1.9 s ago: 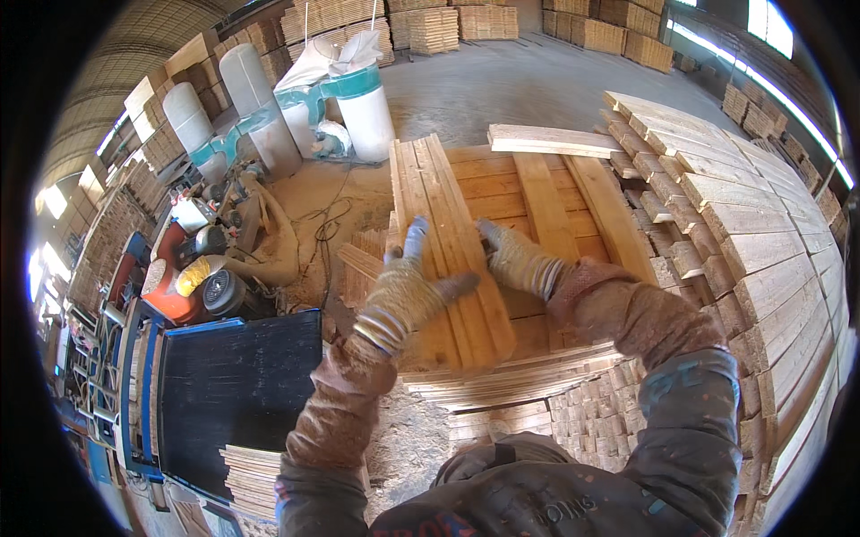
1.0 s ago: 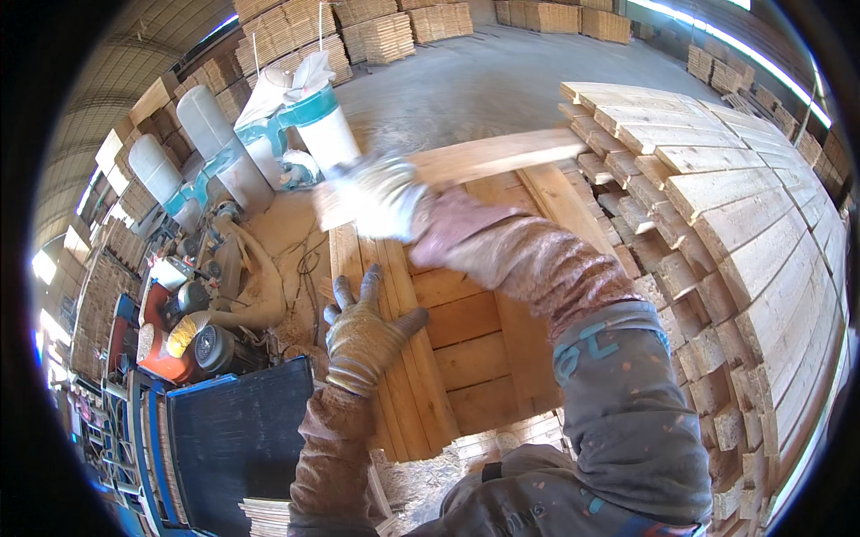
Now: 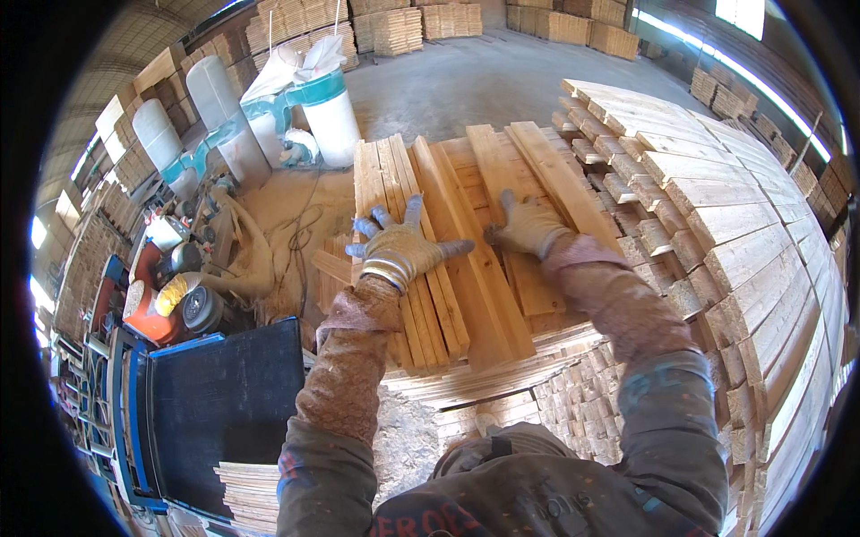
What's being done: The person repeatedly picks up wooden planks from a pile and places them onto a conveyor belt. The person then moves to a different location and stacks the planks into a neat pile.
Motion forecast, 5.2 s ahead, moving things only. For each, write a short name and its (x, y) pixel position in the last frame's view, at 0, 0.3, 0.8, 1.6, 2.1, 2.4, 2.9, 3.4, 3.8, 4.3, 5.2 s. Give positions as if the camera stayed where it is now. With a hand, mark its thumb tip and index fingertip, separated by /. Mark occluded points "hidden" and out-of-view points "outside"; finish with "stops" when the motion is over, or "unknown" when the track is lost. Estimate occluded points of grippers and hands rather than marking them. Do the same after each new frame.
bundle of wooden planks: (406, 242) (391, 251) (391, 251) (391, 251) (428, 249) (400, 249) (434, 246) (404, 253) (419, 246) (292, 294) (259, 435)
pale wooden plank: (473, 248) (465, 262) (474, 260) (435, 221) (360, 190) (292, 213) outside hidden hidden hidden hidden
flat wooden plank: (515, 215) (512, 211) (568, 205) (529, 208) (465, 246) hidden hidden hidden hidden hidden hidden
flat wooden plank: (571, 201) (571, 201) (573, 223) (542, 205) (478, 242) hidden hidden hidden hidden hidden hidden
left hand: (468, 247)/(412, 200) (500, 278)/(498, 226) (467, 256)/(459, 238) (433, 212)/(426, 181) (348, 202)/(351, 193) (298, 215)/(303, 210) outside (326, 339)/(304, 317) (370, 279)/(359, 251) (292, 348)/(250, 323) (297, 443)/(271, 453)
right hand: (488, 237)/(501, 199) (501, 208)/(512, 177) (562, 226)/(579, 166) (525, 207)/(527, 195) (430, 240)/(464, 187) (372, 255)/(374, 210) (372, 219)/(370, 203) (442, 179)/(444, 173) (498, 204)/(480, 203) (331, 256)/(324, 243) (265, 425)/(262, 396)

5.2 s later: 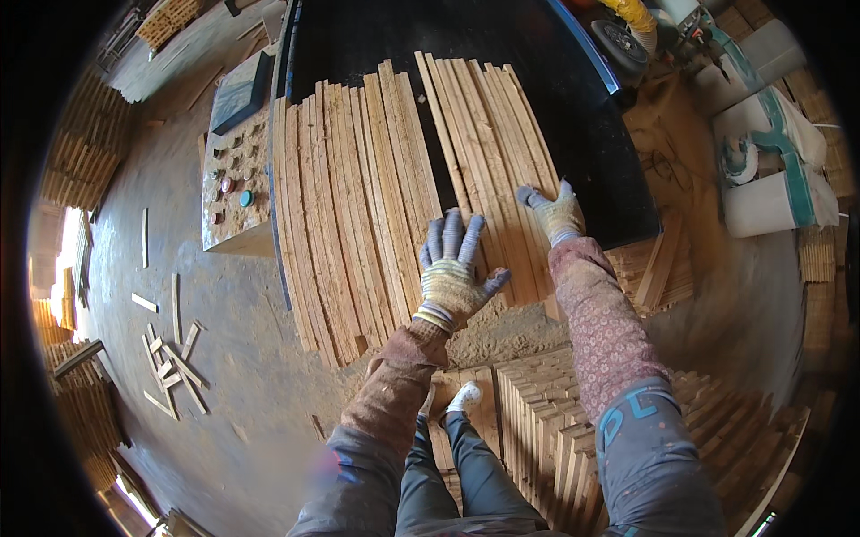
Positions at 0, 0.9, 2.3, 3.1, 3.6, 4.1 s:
small bundle of planks: hidden outside outside outside outside (412, 185)
left hand: (502, 276)/(472, 214) outside/(746, 527) unknown

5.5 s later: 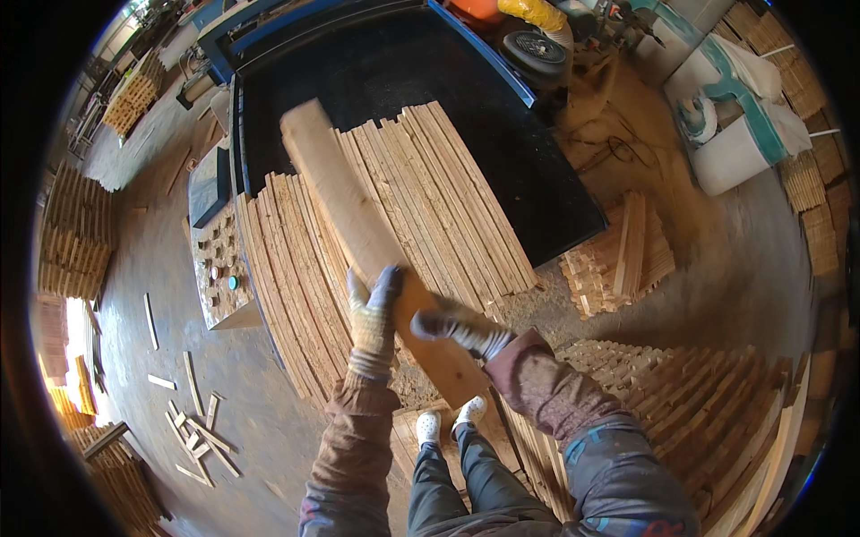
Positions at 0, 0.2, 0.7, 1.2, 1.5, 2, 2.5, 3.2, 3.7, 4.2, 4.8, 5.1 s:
small bundle of planks: (380, 255) (472, 158) (487, 195) (502, 189) stops
stack of wooden planks: hidden hidden hidden (786, 469) (771, 477) (785, 447) (754, 477) (780, 482) (732, 500) outside (723, 536) outside
small bunch of planks: hidden hidden hidden hidden hidden hidden (813, 436) hidden hidden outside hidden hidden
wooden spacer board: (717, 491) (717, 491) (717, 491) (717, 491) (717, 491) (717, 491) (717, 491) (717, 491) (758, 478) hidden hidden hidden
wooden spacer board: outside outside outside outside outside outside outside outside outside (714, 526) (703, 536) hidden
left hand: (390, 271)/(367, 254) (422, 301)/(364, 266) (419, 318)/(366, 275) (612, 265)/(611, 223) (765, 492)/(786, 474) (775, 454)/(790, 450) (766, 516)/(765, 484) unknown
right hand: (423, 310)/(411, 274) (498, 236)/(527, 195) (503, 201)/(529, 172) unknown

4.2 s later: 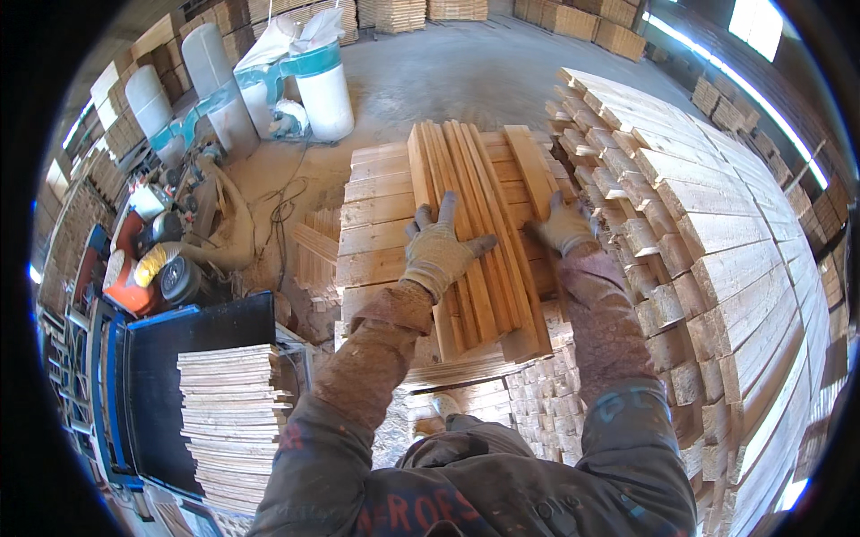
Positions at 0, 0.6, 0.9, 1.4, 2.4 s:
stack of wooden planks: (454, 239) (477, 229) (467, 242) (279, 201) (242, 359)
left hand: (496, 242)/(451, 192) (470, 231)/(430, 210) (476, 255)/(431, 241) (308, 237)/(263, 238) (257, 357)/(230, 357)
right hand: (533, 218)/(560, 190) (514, 208)/(509, 208) (492, 246)/(507, 233) (327, 217)/(333, 207) (238, 322)/(251, 304)

